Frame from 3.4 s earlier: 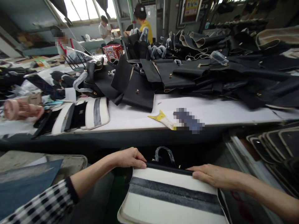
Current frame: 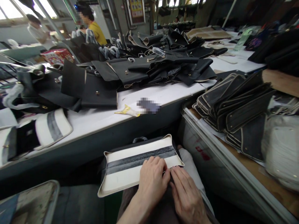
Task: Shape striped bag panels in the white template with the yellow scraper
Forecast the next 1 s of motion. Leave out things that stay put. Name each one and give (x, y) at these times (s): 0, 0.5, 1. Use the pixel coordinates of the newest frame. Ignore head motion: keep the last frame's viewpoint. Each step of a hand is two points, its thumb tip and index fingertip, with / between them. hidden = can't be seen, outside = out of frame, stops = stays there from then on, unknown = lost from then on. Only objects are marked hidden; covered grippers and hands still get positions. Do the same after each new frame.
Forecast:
left hand: (166, 169)/(166, 173) (145, 182)/(145, 184) (140, 178)/(141, 182)
right hand: (175, 185)/(171, 172) (165, 187)/(164, 173) (153, 190)/(152, 178)

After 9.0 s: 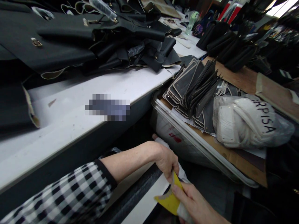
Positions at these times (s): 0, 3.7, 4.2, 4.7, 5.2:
black bag with white striped panel: (138, 193) (126, 206) (129, 205) (128, 209) (128, 209)
yellow scraper: (177, 202) (155, 144) (164, 142) (158, 141) (160, 143)
left hand: (170, 183)/(177, 179) (149, 159)/(148, 159) (152, 158)/(144, 144) (151, 157)/(152, 152) (150, 156)/(148, 160)
right hand: (169, 183)/(168, 196) (151, 144)/(153, 154) (155, 135)/(162, 141) (143, 142)/(152, 138) (143, 141)/(153, 140)

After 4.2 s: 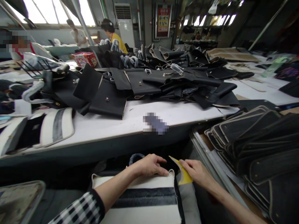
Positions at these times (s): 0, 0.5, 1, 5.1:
yellow scraper: (186, 174) (180, 168) (181, 170) (92, 168)
left hand: (169, 176)/(167, 162) (169, 174)/(170, 172) (168, 172)/(165, 176) unknown
right hand: (179, 160)/(185, 173) (167, 159)/(176, 162) (168, 158)/(176, 164) (71, 177)/(92, 168)

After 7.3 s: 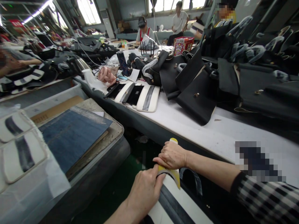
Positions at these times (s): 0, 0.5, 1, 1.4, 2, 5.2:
black bag with white striped panel: (174, 208) (178, 213) (183, 222) (183, 220) (181, 215) outside
yellow scraper: (171, 164) (173, 173) (180, 187) (184, 190) (177, 163) outside
left hand: (163, 174)/(162, 177) (164, 178)/(161, 177) (163, 173)/(168, 173) (163, 175)/(170, 172) (164, 176)/(172, 171) unknown
right hand: (154, 160)/(165, 161) (157, 162)/(168, 168) (167, 168)/(175, 178) (171, 170)/(178, 180) (166, 168)/(166, 158) (131, 215)/(126, 212)

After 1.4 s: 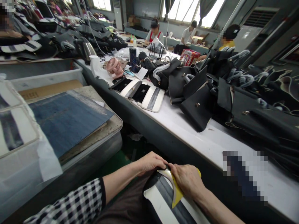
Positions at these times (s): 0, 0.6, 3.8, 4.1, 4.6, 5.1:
black bag with white striped panel: (178, 208) (176, 204) outside outside outside outside
yellow scraper: (181, 184) (178, 160) (136, 215) (137, 215) (135, 211) (135, 213)
right hand: (171, 166)/(175, 175) (169, 163)/(167, 155) (140, 198)/(131, 197) (141, 197)/(130, 194) (141, 192)/(131, 191) (143, 193)/(129, 193)

